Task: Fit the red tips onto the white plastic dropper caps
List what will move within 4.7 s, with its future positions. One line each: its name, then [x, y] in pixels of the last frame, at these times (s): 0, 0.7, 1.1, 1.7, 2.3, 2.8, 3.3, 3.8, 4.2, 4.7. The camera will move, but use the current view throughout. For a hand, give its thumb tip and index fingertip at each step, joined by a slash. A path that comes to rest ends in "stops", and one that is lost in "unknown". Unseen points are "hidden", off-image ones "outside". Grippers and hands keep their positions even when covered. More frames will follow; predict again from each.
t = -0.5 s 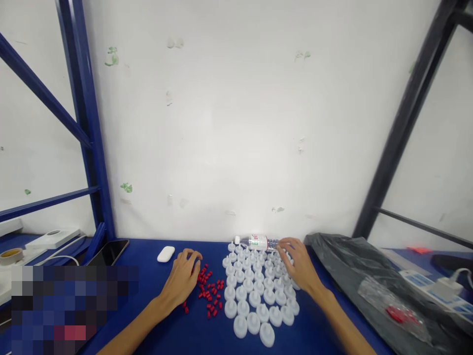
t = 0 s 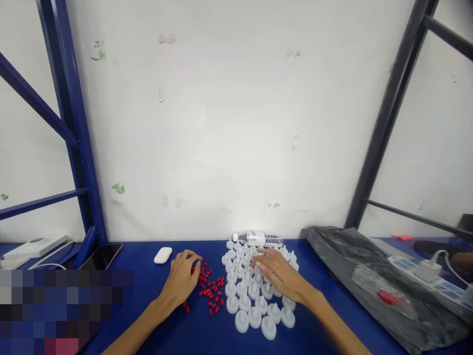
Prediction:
white plastic dropper cap: hidden [256, 263] [258, 264] [230, 264] [235, 278] [234, 282] [235, 280] [230, 293] [212, 273] [198, 257]
small red tip: hidden hidden [209, 270] [212, 263] [226, 280] [226, 283] [227, 280] hidden hidden hidden
left hand: [198, 261]/[203, 261] [205, 266]/[207, 268] [207, 267]/[209, 270] [212, 263]/[214, 262] [223, 280]/[226, 280] [222, 281]/[227, 280] [226, 280]/[227, 261] [232, 295]/[239, 295] [231, 290]/[237, 290] [199, 249]/[199, 251]
right hand: [260, 266]/[249, 267] [260, 264]/[253, 256] [260, 266]/[250, 256] [230, 275]/[221, 254] [233, 286]/[223, 266] [233, 287]/[222, 276] [234, 286]/[227, 276] [226, 307]/[222, 279] [226, 306]/[220, 282] [249, 263]/[243, 264]

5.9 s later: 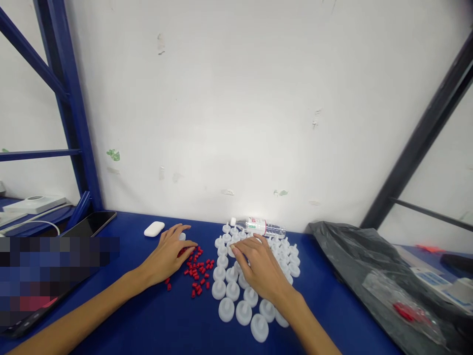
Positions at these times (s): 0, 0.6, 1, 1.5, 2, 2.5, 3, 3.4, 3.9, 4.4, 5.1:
white plastic dropper cap: hidden [234, 254] [232, 251] [222, 265] [222, 263] [221, 266] [218, 263] [208, 273] [179, 226] [174, 233] [167, 241]
small red tip: hidden [196, 251] [198, 241] [213, 261] [214, 262] [214, 263] [209, 262] [207, 279] hidden hidden hidden
left hand: [193, 247]/[198, 246] [195, 251]/[196, 254] [196, 242]/[199, 240] [209, 260]/[215, 260] [210, 261]/[214, 259] [212, 261]/[214, 261] [211, 267]/[218, 242] [214, 285]/[222, 280] [187, 220]/[187, 223] [172, 225]/[171, 234] [168, 233]/[172, 236]
right hand: [238, 250]/[231, 256] [235, 255]/[229, 255] [234, 256]/[227, 247] [220, 275]/[217, 260] [219, 272]/[217, 258] [217, 272]/[215, 262] [219, 273]/[213, 258] [212, 280]/[206, 263] [239, 252]/[228, 243] [228, 260]/[219, 262] [225, 265]/[218, 252]

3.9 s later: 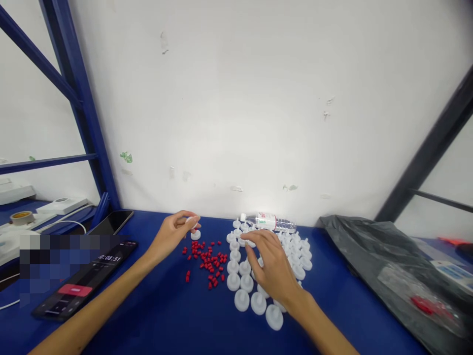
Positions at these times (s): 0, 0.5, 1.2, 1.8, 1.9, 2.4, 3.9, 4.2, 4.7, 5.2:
white plastic dropper cap: [192, 223] [187, 230] [181, 238] hidden hidden hidden [181, 240] stops
white plastic dropper cap: hidden hidden hidden [243, 254] [242, 256] [235, 260] [224, 282] [221, 282] [184, 220] [170, 242]
small red tip: hidden hidden hidden [184, 251] [185, 251] [217, 246] hidden [217, 283] hidden hidden
left hand: [200, 217]/[199, 220] [185, 222]/[184, 230] [182, 229]/[186, 232] [186, 248]/[184, 254] [186, 247]/[184, 252] [214, 246]/[216, 247] [223, 290]/[234, 281] [224, 298]/[229, 287] [195, 220]/[193, 220] [170, 230]/[168, 235]
right hand: [251, 247]/[241, 239] [241, 255]/[232, 256] [238, 259]/[231, 247] [242, 254]/[236, 251] [242, 256]/[236, 253] [239, 264]/[235, 262] [228, 281]/[231, 282] [227, 280]/[228, 285] [243, 255]/[235, 251] [231, 268]/[233, 275]

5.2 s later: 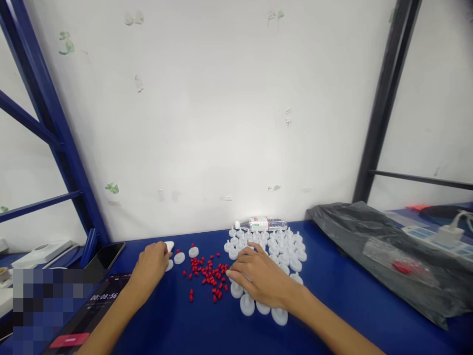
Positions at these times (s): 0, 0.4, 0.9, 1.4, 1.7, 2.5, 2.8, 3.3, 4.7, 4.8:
white plastic dropper cap: hidden [236, 264] [236, 263] [232, 269] [233, 263] [224, 273] [206, 246] [181, 242] hidden hidden
small red tip: hidden hidden [193, 262] [225, 265] [225, 259] hidden hidden hidden hidden hidden
left hand: [168, 252]/[166, 258] [185, 258]/[185, 260] [193, 260]/[191, 265] [223, 265]/[225, 264] [222, 260]/[225, 260] [226, 277]/[233, 271] [208, 246]/[209, 240] [186, 236]/[186, 237] [193, 254]/[197, 257] [192, 259]/[196, 262]
right hand: [231, 274]/[235, 281] [233, 268]/[232, 263] [237, 268]/[230, 262] [231, 278]/[226, 266] [235, 269]/[225, 262] [230, 280]/[215, 270] [237, 267]/[224, 250] [238, 266]/[223, 257] [236, 264]/[227, 255] [236, 264]/[227, 254]

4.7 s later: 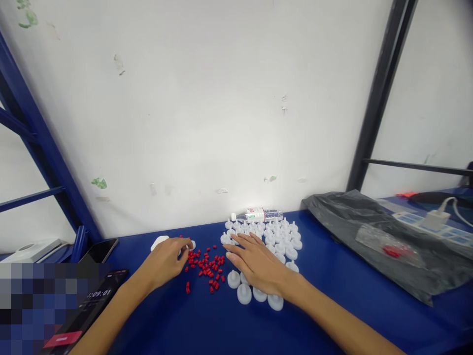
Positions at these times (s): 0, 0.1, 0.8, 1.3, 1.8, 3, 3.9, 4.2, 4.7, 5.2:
white plastic dropper cap: hidden hidden hidden [244, 253] [227, 253] [224, 263] [179, 262] [176, 266] hidden hidden
white plastic dropper cap: [234, 279] [234, 279] [234, 279] [234, 279] [234, 279] [234, 279] [234, 279] [233, 279] [228, 252] [234, 254]
small red tip: hidden hidden [192, 255] [208, 246] [218, 250] [215, 258] hidden hidden hidden hidden
left hand: [188, 248]/[193, 250] [188, 253]/[192, 255] [189, 258]/[191, 259] [203, 249]/[209, 247] [216, 252]/[217, 252] [214, 258]/[213, 277] [177, 252]/[170, 265] [180, 248]/[169, 261] [195, 278]/[185, 288] [190, 282]/[185, 288]
right hand: [232, 256]/[223, 247] [232, 255]/[223, 246] [231, 261]/[223, 248] [230, 253]/[225, 238] [228, 263]/[226, 262] [221, 271]/[217, 256] [230, 259]/[228, 256] [228, 275]/[237, 278] [231, 252]/[230, 254] [228, 259]/[227, 256]

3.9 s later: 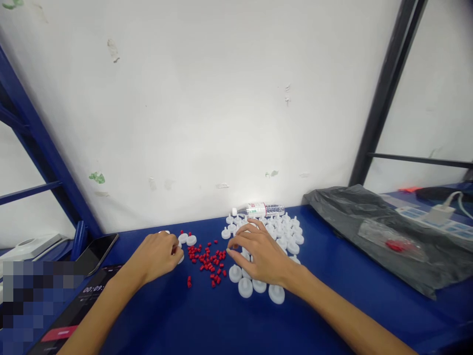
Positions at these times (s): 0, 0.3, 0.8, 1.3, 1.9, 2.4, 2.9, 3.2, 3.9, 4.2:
white plastic dropper cap: [235, 273] [235, 273] [230, 247] [236, 249] [237, 253] [238, 260] [239, 259] [235, 255] [232, 260] [231, 259]
small red tip: hidden hidden hidden [189, 277] [195, 272] [217, 256] [226, 260] [223, 255] [222, 261] [221, 260]
left hand: [178, 247]/[171, 259] [181, 243]/[170, 256] [197, 272]/[186, 283] [191, 277]/[187, 282] [200, 270]/[192, 276] [219, 255]/[219, 259] [227, 259]/[230, 260] [223, 257]/[221, 270] [222, 263]/[221, 279] [221, 260]/[220, 276]
right hand: [232, 253]/[230, 251] [229, 269]/[238, 272] [233, 247]/[231, 248] [230, 253]/[229, 251] [226, 260]/[229, 252] [222, 273]/[238, 262] [225, 277]/[237, 261] [227, 272]/[230, 253] [223, 278]/[231, 261] [220, 273]/[234, 257]

